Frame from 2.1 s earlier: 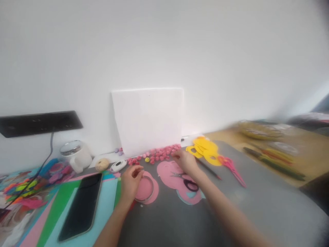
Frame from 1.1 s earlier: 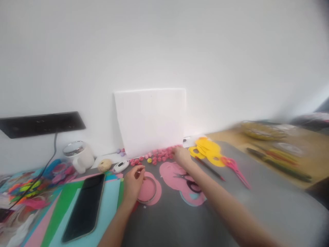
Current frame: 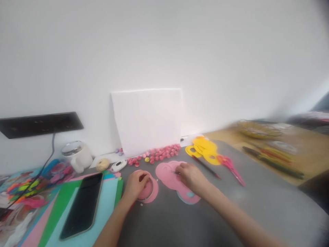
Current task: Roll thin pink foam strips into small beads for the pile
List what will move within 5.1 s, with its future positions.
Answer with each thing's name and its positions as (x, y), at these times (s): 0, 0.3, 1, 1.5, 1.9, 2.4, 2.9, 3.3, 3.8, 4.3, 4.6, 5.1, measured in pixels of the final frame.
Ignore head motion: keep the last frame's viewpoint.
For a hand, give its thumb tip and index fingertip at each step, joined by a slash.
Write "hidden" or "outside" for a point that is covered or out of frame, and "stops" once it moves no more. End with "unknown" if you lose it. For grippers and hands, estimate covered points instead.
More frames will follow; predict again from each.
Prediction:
black-handled scissors: (186, 183) (192, 183) (206, 185) stops
pink foam spiral strip: hidden hidden (180, 178) (177, 168) (174, 161) (146, 179) (141, 170) (145, 171) (139, 168) (148, 178) (147, 180) (146, 181)
left hand: (150, 175)/(152, 179) (150, 176)/(152, 181) (149, 171)/(149, 171) (148, 171)/(149, 170) (149, 168)/(152, 172) (141, 165)/(147, 160) (135, 163)/(133, 158) (142, 165)/(142, 168) (136, 162)/(137, 162) (146, 167)/(148, 169) (144, 168)/(144, 168) (143, 167)/(142, 169)
right hand: (184, 175)/(180, 176) (198, 169)/(192, 169) (187, 175)/(182, 171) (187, 161)/(185, 163) (181, 155)/(180, 156) (146, 163)/(142, 159) (147, 165)/(143, 162) (150, 161)/(148, 160) (149, 170)/(145, 162) (150, 163)/(149, 163) (148, 167)/(147, 164) (148, 167)/(146, 163)

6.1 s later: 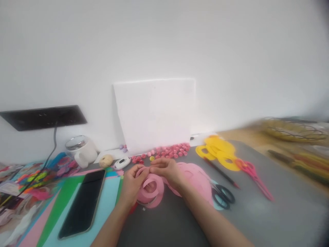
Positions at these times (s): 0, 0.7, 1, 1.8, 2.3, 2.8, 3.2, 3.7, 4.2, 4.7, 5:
pink foam spiral strip: (151, 185) (152, 186) (151, 186) (152, 184) (152, 185) (151, 185) (149, 187) (159, 202) (156, 210) (157, 208) (157, 200)
left hand: (149, 169)/(148, 171) (149, 169)/(149, 170) (147, 167)/(147, 169) (148, 168)/(148, 169) (149, 169)/(150, 169) (151, 171)/(154, 172) (152, 172)/(155, 181) (157, 181)/(154, 194) (153, 171)/(154, 182) (151, 172)/(155, 167) (148, 168)/(152, 170)
right hand: (151, 171)/(151, 164) (151, 171)/(152, 164) (151, 172)/(151, 163) (152, 169)/(152, 163) (152, 171)/(153, 162) (151, 177)/(152, 165) (151, 181)/(151, 167) (149, 199)/(144, 172) (148, 176)/(145, 170) (150, 167)/(148, 165) (154, 163)/(154, 165)

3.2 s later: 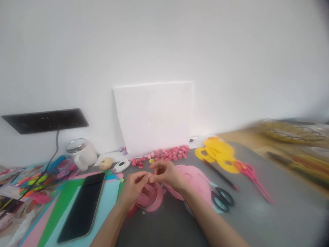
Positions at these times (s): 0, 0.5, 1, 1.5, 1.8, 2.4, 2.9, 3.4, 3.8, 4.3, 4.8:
pink foam spiral strip: (149, 189) (158, 204) (155, 212) (157, 210) (157, 203) (160, 188) (161, 188) (160, 186) (161, 188) stops
left hand: (152, 174)/(155, 183) (157, 183)/(154, 197) (153, 173)/(154, 185) (151, 175)/(155, 169) (148, 170)/(152, 172) (148, 171)/(151, 178) (148, 171)/(151, 176) (146, 169)/(149, 172) (147, 170)/(150, 177) (148, 170)/(151, 175) (148, 170)/(150, 177)
right hand: (150, 183)/(150, 170) (149, 201)/(144, 174) (148, 178)/(145, 172) (150, 170)/(148, 167) (154, 166)/(154, 167) (154, 170)/(157, 166) (153, 170)/(156, 171) (154, 169)/(153, 168) stops

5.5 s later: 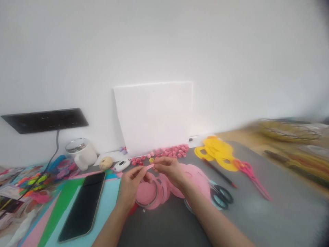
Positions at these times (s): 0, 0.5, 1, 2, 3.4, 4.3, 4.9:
pink foam spiral strip: (161, 186) (161, 182) (159, 186) (159, 182) (155, 180) (148, 181) (147, 180)

